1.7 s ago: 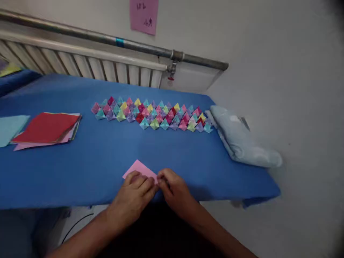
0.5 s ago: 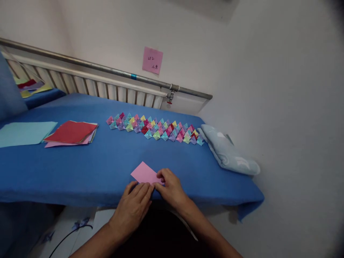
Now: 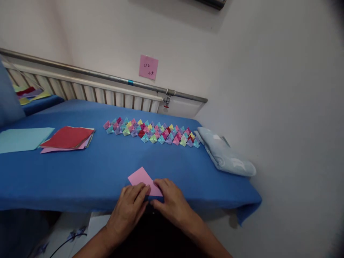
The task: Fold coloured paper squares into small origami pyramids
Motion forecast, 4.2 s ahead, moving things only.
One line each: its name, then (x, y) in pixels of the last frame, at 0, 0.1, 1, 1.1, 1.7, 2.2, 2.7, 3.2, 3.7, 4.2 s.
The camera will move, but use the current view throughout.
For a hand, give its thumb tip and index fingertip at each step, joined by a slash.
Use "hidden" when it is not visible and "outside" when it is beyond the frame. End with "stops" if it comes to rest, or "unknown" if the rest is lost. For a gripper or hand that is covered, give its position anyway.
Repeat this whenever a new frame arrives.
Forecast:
pink folded paper: (144, 182) (144, 184) (149, 190) (148, 190) (149, 185) (148, 181) stops
left hand: (143, 198)/(150, 186) (142, 198)/(148, 191) (139, 190)/(146, 191) (142, 191)/(147, 192) (142, 197)/(148, 193) (145, 193)/(147, 192) (144, 192)/(145, 191) (144, 187)/(143, 189) (143, 185)/(140, 188) (143, 184)/(139, 188)
right hand: (155, 199)/(151, 184) (158, 201)/(150, 191) (146, 171)/(138, 163) (148, 172)/(143, 162) (160, 194)/(155, 194) (164, 188)/(160, 188) (163, 190)/(160, 190) (163, 188)/(162, 190) stops

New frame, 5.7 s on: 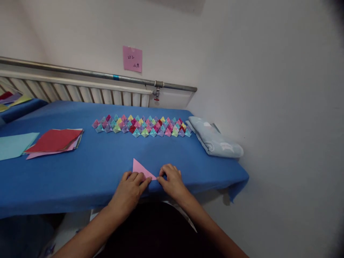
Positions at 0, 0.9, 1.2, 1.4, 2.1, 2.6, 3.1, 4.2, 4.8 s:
pink folded paper: (142, 171) (140, 173) (142, 173) (142, 173) (140, 175) (138, 183) (127, 187) (130, 198) (139, 195)
left hand: (137, 185)/(152, 178) (131, 192)/(143, 182) (127, 193)/(139, 182) (128, 193)/(139, 181) (121, 195)/(127, 186) (131, 188)/(130, 195) (120, 188)/(121, 191) (124, 194)/(123, 199) (126, 191)/(126, 199)
right hand: (160, 176)/(160, 177) (148, 197)/(143, 183) (160, 192)/(153, 180) (163, 191)/(153, 180) (149, 190)/(138, 182) (145, 195)/(135, 193) (153, 177)/(148, 174) (133, 186)/(134, 167) (138, 190)/(138, 168)

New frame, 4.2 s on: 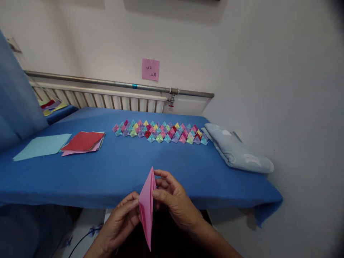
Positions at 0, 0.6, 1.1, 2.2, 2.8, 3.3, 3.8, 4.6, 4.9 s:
pink folded paper: (147, 204) (155, 202) (159, 202) (155, 209) (153, 212) (148, 209) (148, 212) (150, 215) (150, 215)
left hand: (140, 199)/(139, 203) (143, 196)/(141, 204) (150, 199)/(147, 206) (151, 190)/(151, 200) (150, 193)/(144, 200) (147, 191)/(139, 198) (146, 192)/(139, 199) (147, 197)/(146, 203) (145, 198)/(144, 205)
right hand: (151, 192)/(151, 173) (154, 197)/(154, 174) (156, 198)/(156, 176) (158, 199)/(152, 199) (154, 202)/(150, 203) (159, 203)/(150, 197) (153, 195)/(152, 202) (153, 199)/(152, 205) (153, 199)/(152, 206)

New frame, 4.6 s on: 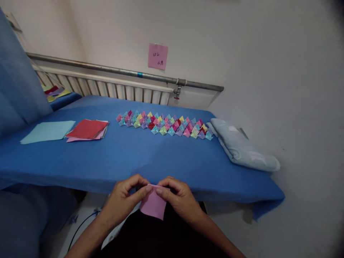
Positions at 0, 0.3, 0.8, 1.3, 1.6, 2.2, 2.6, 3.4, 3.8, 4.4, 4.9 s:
pink folded paper: (154, 203) (153, 202) (153, 202) (156, 206) (162, 195) (162, 193) (163, 197) (163, 198) (158, 194) (150, 177) (150, 173)
left hand: (151, 186)/(150, 191) (149, 186)/(147, 193) (148, 183)/(144, 193) (155, 185)/(150, 194) (149, 172)/(153, 178) (155, 188)/(154, 189) (154, 187)/(153, 191) (153, 184)/(146, 191) (158, 180)/(149, 191) (148, 167)/(145, 171) (147, 166)/(143, 170)
right hand: (157, 188)/(156, 193) (157, 188)/(156, 194) (162, 189)/(159, 191) (159, 190)/(159, 191) (165, 179)/(167, 184) (170, 180)/(171, 184) (169, 180)/(168, 184) (167, 179)/(168, 186) (159, 184)/(159, 185) (169, 176)/(167, 186) (151, 189)/(153, 190)

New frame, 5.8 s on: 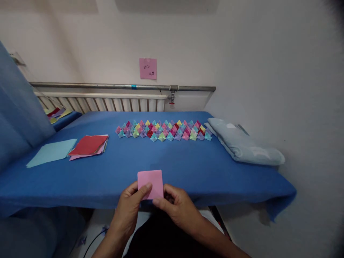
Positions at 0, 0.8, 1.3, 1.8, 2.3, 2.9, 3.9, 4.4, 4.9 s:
pink folded paper: (150, 185) (149, 190) (153, 194) (153, 195) (154, 198) (157, 203) (163, 204) (162, 204) (161, 207)
left hand: (151, 183)/(152, 180) (143, 177)/(141, 185) (148, 181)/(145, 190) (156, 190)/(157, 191) (147, 184)/(142, 196) (151, 185)/(145, 199) (152, 199)/(151, 195) (149, 197)/(151, 201) (149, 197)/(148, 204)
right hand: (154, 197)/(157, 203) (154, 198)/(157, 208) (154, 196)/(153, 201) (153, 195)/(153, 203) (154, 199)/(153, 203) (162, 186)/(165, 195) (165, 185)/(166, 193) (165, 188)/(164, 194) (167, 188)/(164, 195)

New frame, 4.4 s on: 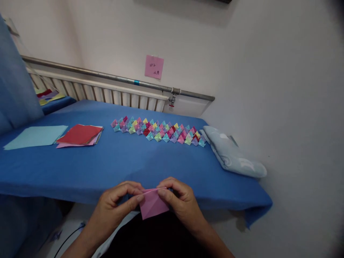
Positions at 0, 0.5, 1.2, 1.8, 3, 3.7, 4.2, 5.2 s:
pink folded paper: (154, 203) (153, 206) (151, 207) (149, 201) (151, 184) stops
left hand: (142, 195)/(143, 199) (142, 195)/(140, 201) (143, 192)/(134, 197) (146, 190)/(140, 201) (149, 195)/(154, 190) (143, 198)/(152, 190) (140, 195)/(150, 187) (135, 182)/(144, 180)
right hand: (159, 188)/(157, 193) (161, 187)/(157, 194) (159, 189)/(157, 196) (151, 195)/(154, 196) (163, 188)/(157, 184) (148, 200)/(149, 181) (149, 210)/(150, 187) (156, 176)/(153, 171)

